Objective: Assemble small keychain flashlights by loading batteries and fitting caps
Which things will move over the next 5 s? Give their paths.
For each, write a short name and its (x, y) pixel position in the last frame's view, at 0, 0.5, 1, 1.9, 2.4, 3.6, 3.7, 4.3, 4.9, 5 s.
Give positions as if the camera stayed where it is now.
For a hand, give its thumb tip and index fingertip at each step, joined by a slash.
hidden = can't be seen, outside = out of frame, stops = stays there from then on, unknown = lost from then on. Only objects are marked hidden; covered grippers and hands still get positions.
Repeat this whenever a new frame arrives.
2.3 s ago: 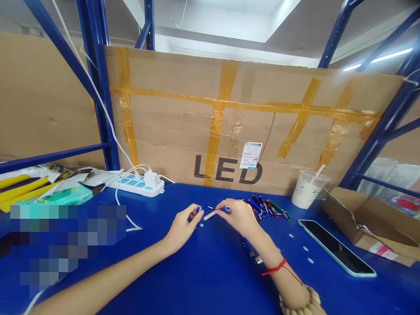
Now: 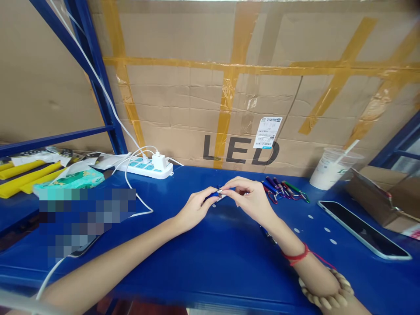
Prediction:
left hand: (218, 196)/(224, 197) (218, 201)/(223, 203) (215, 202)/(221, 201) (214, 197)/(219, 194) (216, 197)/(221, 195) (214, 195)/(214, 194) (212, 194)/(213, 192) (212, 198)/(215, 196) (213, 200)/(217, 198) (213, 201)/(218, 200)
right hand: (222, 190)/(223, 193) (219, 197)/(219, 198) (215, 197)/(215, 199) (216, 193)/(216, 193) (216, 193)/(216, 193) (218, 193)/(219, 192) (220, 191)/(221, 191) (221, 191)/(221, 191) (220, 195)/(220, 194) (221, 195)/(220, 195)

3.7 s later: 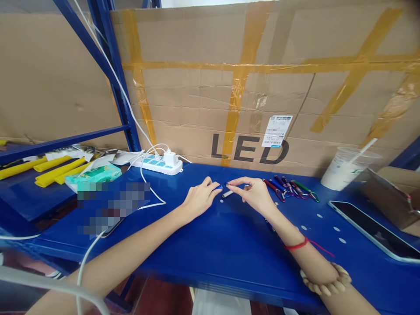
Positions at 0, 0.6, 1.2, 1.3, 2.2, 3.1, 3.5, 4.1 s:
left hand: (220, 188)/(221, 188) (221, 192)/(223, 191) (222, 195)/(225, 193) (222, 195)/(226, 194) (225, 193)/(228, 190) (224, 189)/(230, 191) (224, 191)/(230, 193) (223, 192)/(227, 193)

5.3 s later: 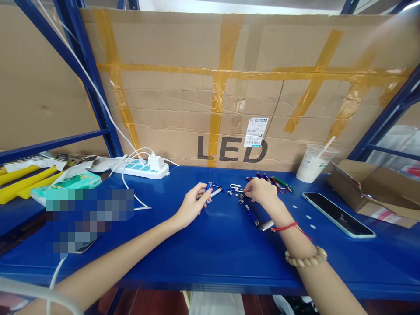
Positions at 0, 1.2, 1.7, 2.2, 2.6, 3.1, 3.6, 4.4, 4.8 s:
blue keychain flashlight body: (207, 187) (208, 190) (208, 190) (209, 190) (210, 191) (208, 197) (204, 193) (210, 194) (211, 200)
left hand: (213, 190)/(213, 190) (213, 191)/(214, 191) (213, 191)/(215, 192) (211, 189)/(216, 190) (212, 192)/(218, 195) (212, 197)/(216, 201) (210, 193)/(213, 193) (213, 193)/(219, 197) (214, 200)/(218, 201)
right hand: (250, 194)/(245, 192) (229, 186)/(225, 180) (226, 183)/(224, 183) (218, 184)/(216, 182) (217, 187)/(215, 185) (215, 193)/(216, 194) (212, 191)/(212, 194) (217, 190)/(215, 191) (218, 202)/(218, 199)

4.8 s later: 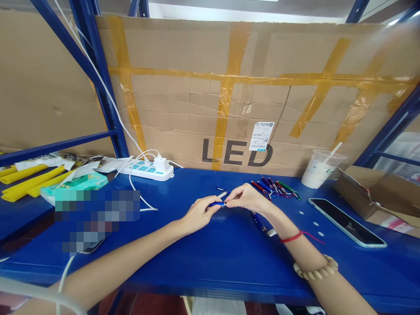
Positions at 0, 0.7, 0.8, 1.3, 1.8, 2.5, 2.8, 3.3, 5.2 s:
blue keychain flashlight body: (217, 204) (214, 200) (213, 199) (213, 196) (202, 188) (200, 193) (199, 193) (199, 193) (205, 192)
left hand: (220, 204)/(225, 205) (217, 200)/(223, 203) (216, 198)/(222, 201) (212, 198)/(217, 198) (206, 187)/(206, 193) (208, 191)/(204, 197) (208, 191)/(205, 197) (207, 191)/(204, 197) (209, 188)/(209, 199)
right hand: (225, 206)/(225, 203) (220, 198)/(220, 200) (219, 194)/(220, 202) (210, 198)/(211, 213) (243, 179)/(239, 176) (224, 198)/(222, 197) (223, 200)/(219, 198) (226, 200)/(219, 198) (214, 204)/(213, 201)

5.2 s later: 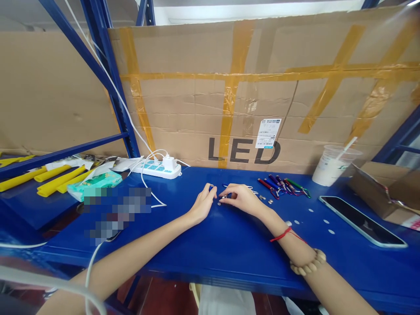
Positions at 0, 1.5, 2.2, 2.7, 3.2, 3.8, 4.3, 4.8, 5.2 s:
blue keychain flashlight body: (211, 188) (218, 198) (220, 197) (216, 192) (215, 190) (217, 198) (216, 197) (216, 196) (216, 191)
left hand: (215, 185)/(215, 196) (223, 200)/(229, 200) (222, 199)/(228, 199) (218, 193)/(222, 191) (218, 190)/(222, 190) (223, 198)/(226, 203) (221, 197)/(222, 204) (222, 197)/(224, 199) (224, 194)/(223, 194)
right hand: (220, 200)/(219, 198) (224, 197)/(224, 196) (222, 195)/(225, 200) (220, 194)/(217, 195) (227, 190)/(221, 188) (225, 196)/(224, 198) (222, 195)/(222, 196) (221, 194)/(222, 196) (247, 172)/(249, 174)

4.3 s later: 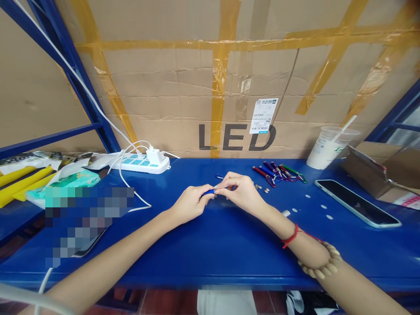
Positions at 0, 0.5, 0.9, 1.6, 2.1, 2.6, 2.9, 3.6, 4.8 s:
blue keychain flashlight body: (208, 192) (208, 191) (208, 186) (199, 178) (201, 180) (200, 179) (202, 181) (211, 189) (212, 189)
left hand: (213, 193)/(215, 199) (214, 192)/(217, 193) (216, 188)/(215, 188) (209, 176)/(203, 179) (211, 178)/(205, 179) (210, 179)/(205, 180) (214, 181)/(210, 183) (218, 191)/(220, 188) (215, 191)/(220, 191)
right hand: (214, 189)/(215, 191) (213, 188)/(215, 190) (241, 162)/(243, 163) (255, 172)/(255, 173) (255, 182)/(254, 180) (247, 194)/(249, 191) (249, 192)/(247, 190) (227, 179)/(219, 179) (216, 186)/(216, 186)

